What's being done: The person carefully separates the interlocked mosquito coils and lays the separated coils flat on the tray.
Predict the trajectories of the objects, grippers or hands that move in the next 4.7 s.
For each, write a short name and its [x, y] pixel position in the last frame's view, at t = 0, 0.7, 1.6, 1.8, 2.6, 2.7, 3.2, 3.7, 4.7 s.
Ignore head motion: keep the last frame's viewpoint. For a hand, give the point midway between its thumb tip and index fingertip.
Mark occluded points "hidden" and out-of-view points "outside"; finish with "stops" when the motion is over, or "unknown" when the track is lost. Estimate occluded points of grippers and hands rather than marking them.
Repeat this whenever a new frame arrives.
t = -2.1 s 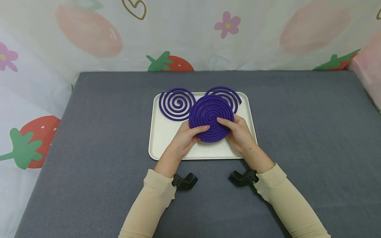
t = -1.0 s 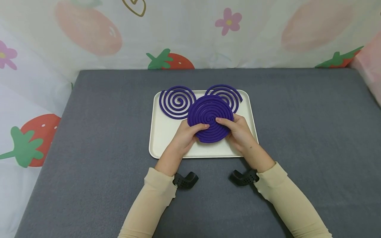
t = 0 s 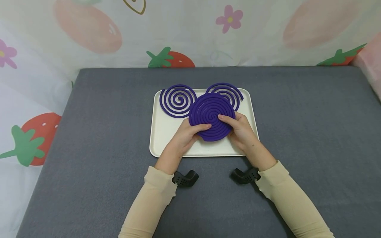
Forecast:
right hand: [215, 114] [215, 116] [215, 113] [215, 113] [216, 113] [216, 113] [214, 115] [218, 110] [223, 108]

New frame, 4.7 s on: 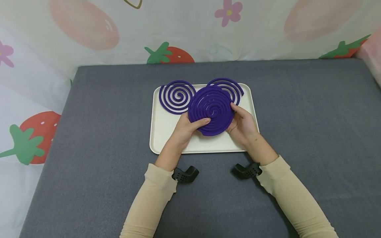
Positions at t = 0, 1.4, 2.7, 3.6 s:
interlocked pair of purple mosquito coils: [211, 111] [210, 110] [218, 108] [217, 106]
left hand: [205, 115] [202, 114] [204, 119] [196, 107]
right hand: [224, 104] [225, 104] [232, 101] [234, 100]

